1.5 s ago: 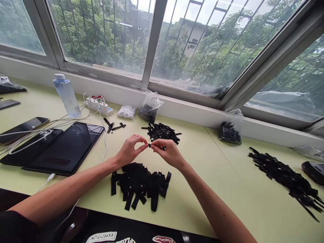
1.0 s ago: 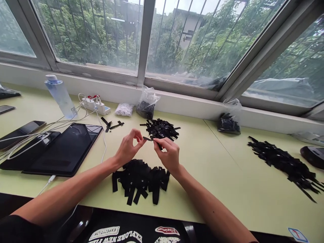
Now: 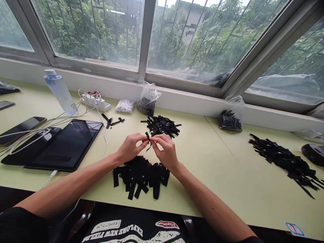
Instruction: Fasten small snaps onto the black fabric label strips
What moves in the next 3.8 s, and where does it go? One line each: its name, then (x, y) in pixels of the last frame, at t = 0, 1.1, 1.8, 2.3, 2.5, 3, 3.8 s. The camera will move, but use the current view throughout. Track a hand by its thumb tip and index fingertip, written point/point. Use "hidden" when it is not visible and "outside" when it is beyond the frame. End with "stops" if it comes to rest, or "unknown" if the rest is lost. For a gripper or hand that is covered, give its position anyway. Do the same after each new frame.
black fabric label strip: (149, 140) (149, 142) (148, 141) (149, 144) (150, 146) stops
left hand: (148, 142)/(150, 143) (150, 144)/(152, 147) (149, 145)/(146, 151) (146, 144)/(146, 147) (143, 143)/(145, 145) (143, 143)/(146, 144) (145, 138)/(146, 141)
right hand: (152, 142)/(149, 140) (153, 146)/(149, 145) (151, 148)/(149, 150) (153, 144)/(151, 145) (155, 145)/(155, 147) (155, 144)/(152, 145) (153, 145)/(151, 146)

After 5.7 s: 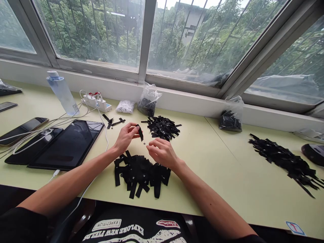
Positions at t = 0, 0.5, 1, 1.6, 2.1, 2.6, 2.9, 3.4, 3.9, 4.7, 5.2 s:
black fabric label strip: (140, 132) (142, 134) (146, 139) (145, 141) (146, 141) (147, 142) (148, 141) (149, 142) (149, 142) (148, 147) (150, 147)
small metal snap: (144, 143) (144, 143) hidden hidden (151, 141) (152, 141) (151, 140) hidden hidden hidden hidden
left hand: (140, 127)/(139, 128) (143, 131)/(142, 132) (147, 136)/(146, 136) (147, 136)/(147, 137) (148, 138)/(148, 137) (149, 141)/(149, 137) (149, 140)/(148, 136) (150, 141)/(150, 138) (150, 142)/(149, 138) (150, 144)/(153, 143) (147, 147)/(154, 143)
right hand: (150, 149)/(148, 152) (153, 144)/(150, 144) (153, 144)/(150, 143) (154, 142)/(150, 144) (152, 142)/(150, 143) (153, 141)/(151, 140) (153, 140)/(151, 139) (150, 141)/(149, 143) (150, 141)/(150, 141) (155, 147)/(149, 150) (158, 146)/(152, 149)

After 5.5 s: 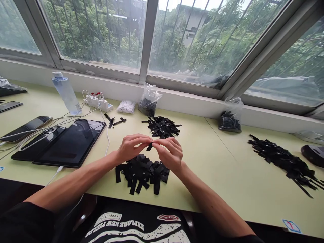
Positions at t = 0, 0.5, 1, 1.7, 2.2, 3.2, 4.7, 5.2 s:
black fabric label strip: (150, 146) (149, 145) (152, 141) (149, 145) (147, 146) (150, 142) (168, 140) (168, 140)
left hand: (148, 144)/(152, 143) (148, 143)/(152, 143) (149, 140)/(152, 139) (145, 142)/(145, 143) (148, 142)/(148, 141) (149, 141)/(149, 140) (148, 140)/(150, 141) (148, 143)/(151, 144)
right hand: (157, 145)/(152, 146) (156, 145)/(152, 146) (157, 140)/(153, 141) (155, 142)/(150, 145) (153, 143)/(148, 146) (153, 141)/(151, 141) (172, 131)/(171, 129) (168, 150)/(166, 148)

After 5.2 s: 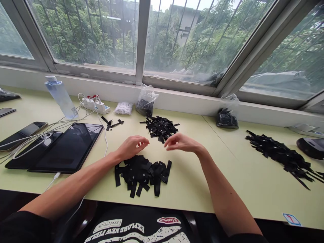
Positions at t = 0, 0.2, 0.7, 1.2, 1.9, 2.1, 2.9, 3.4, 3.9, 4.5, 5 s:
black fabric label strip: (168, 169) (168, 169) (171, 176) (171, 177) (175, 179) (175, 179) (173, 166) (156, 153) (153, 150) (150, 141) (148, 142)
left hand: (147, 144)/(150, 145) (147, 145)/(150, 146) (147, 145)/(150, 146) (147, 145)/(150, 146) (148, 145)/(151, 146) (149, 148)/(152, 148) (150, 149)/(153, 148) (152, 149)/(156, 148) (152, 149)/(154, 150) (149, 141)/(149, 143) (147, 138)/(151, 141)
right hand: (167, 150)/(165, 148) (175, 169)/(168, 163) (178, 171)/(173, 166) (179, 171)/(176, 171) (180, 174)/(178, 172) (180, 175)/(175, 169) (181, 171)/(178, 167) (157, 154)/(156, 154) (156, 151)/(155, 150) (152, 142)/(150, 142) (152, 142)/(149, 142)

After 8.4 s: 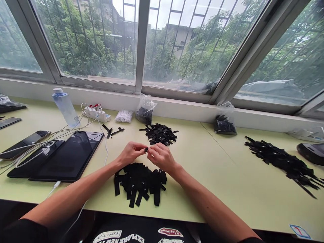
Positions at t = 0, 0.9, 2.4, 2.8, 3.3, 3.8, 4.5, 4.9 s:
left hand: (146, 151)/(150, 151) (142, 150)/(145, 150) (146, 152)/(146, 153) (146, 151)/(145, 151) (141, 141)/(141, 140) (147, 150)/(148, 149) (147, 149)/(145, 150) (147, 149)/(147, 147)
right hand: (149, 152)/(148, 154) (150, 151)/(150, 154) (148, 152)/(147, 153) (150, 149)/(150, 151) (151, 146)/(151, 148) (149, 148)/(149, 148) stops

